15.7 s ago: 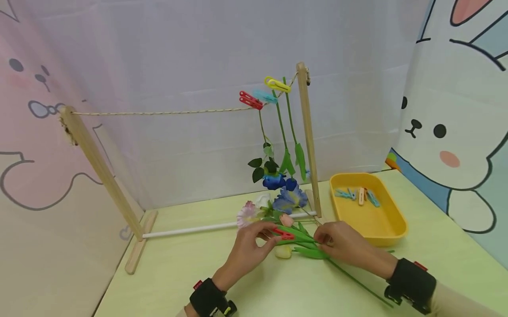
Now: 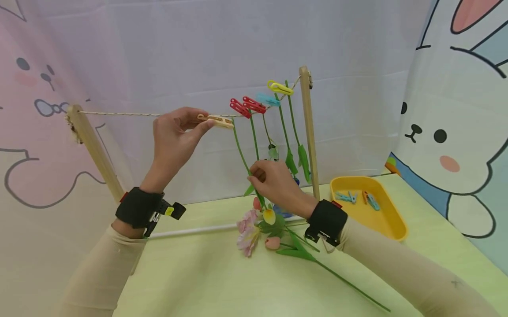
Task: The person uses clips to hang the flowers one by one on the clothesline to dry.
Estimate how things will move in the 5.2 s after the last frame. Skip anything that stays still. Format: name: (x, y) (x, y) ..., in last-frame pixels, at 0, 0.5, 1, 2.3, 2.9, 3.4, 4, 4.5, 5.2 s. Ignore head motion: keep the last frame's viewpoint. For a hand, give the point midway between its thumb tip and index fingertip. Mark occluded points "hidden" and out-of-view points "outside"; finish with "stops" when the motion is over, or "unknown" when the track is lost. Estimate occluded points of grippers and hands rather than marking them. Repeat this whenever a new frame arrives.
beige clothespin: (218, 122) (218, 108) (223, 109) stops
yellow tulip: (252, 177) (252, 168) stops
light blue clothespin: (346, 197) (346, 197) (346, 197) (346, 197) (346, 197) (346, 197) (343, 197) (343, 203) (344, 208)
left hand: (210, 120) (213, 105) (219, 104) (217, 103) (203, 120) (237, 187) (263, 229) (268, 238) (270, 244)
right hand: (248, 177) (247, 168) (247, 167) (284, 179) (333, 181) (338, 194) (344, 203) (344, 206) (347, 209)

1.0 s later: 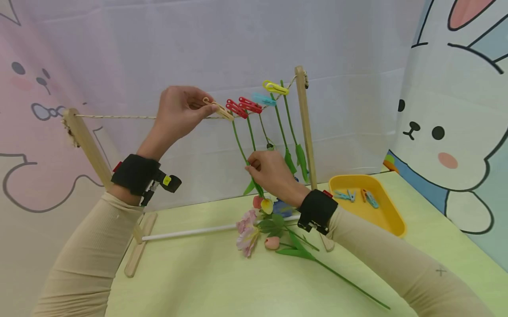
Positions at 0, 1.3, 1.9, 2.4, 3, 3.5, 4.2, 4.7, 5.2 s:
light blue clothespin: (344, 195) (344, 195) (344, 195) (344, 195) (341, 196) (341, 202) (342, 207) (340, 207) (344, 212)
left hand: (215, 105) (213, 104) (198, 122) (234, 188) (261, 229) (266, 237) (268, 244) unknown
right hand: (245, 168) (281, 179) (330, 180) (336, 193) (343, 202) (343, 204) (345, 208) (343, 209) (347, 211)

